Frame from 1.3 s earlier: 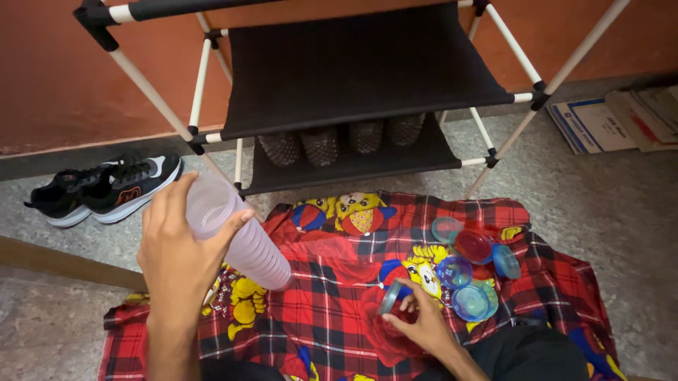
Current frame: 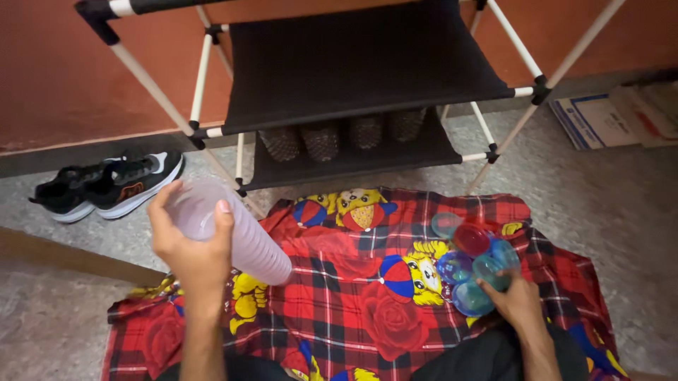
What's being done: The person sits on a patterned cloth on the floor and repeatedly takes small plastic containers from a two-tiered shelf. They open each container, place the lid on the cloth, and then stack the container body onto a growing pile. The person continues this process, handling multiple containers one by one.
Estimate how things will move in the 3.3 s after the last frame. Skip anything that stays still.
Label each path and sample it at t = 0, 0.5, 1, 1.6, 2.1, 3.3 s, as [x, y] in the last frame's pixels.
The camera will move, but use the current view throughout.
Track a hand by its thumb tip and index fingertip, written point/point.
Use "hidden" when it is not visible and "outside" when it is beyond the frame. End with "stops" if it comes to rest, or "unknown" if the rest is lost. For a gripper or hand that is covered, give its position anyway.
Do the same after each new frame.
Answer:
stack of translucent pink containers: [233, 232] [223, 228] [198, 229] [208, 219] [194, 217] [194, 217]
teal plastic lid: [489, 271] [504, 265] [496, 270] [492, 277] [494, 270] [492, 283]
textured container with dark lid: [280, 145] [280, 145] [280, 145] [280, 145] [280, 145] [366, 319]
left hand: [222, 204]/[181, 184] [204, 198]/[152, 189] [174, 193]/[127, 191] [195, 179]/[139, 179] [288, 222]/[269, 213] [370, 344]/[360, 299]
right hand: [478, 281]/[502, 274] [479, 266]/[514, 253] [476, 264]/[502, 250] [473, 266]/[493, 255] [478, 262]/[499, 250] [386, 317]/[387, 300]

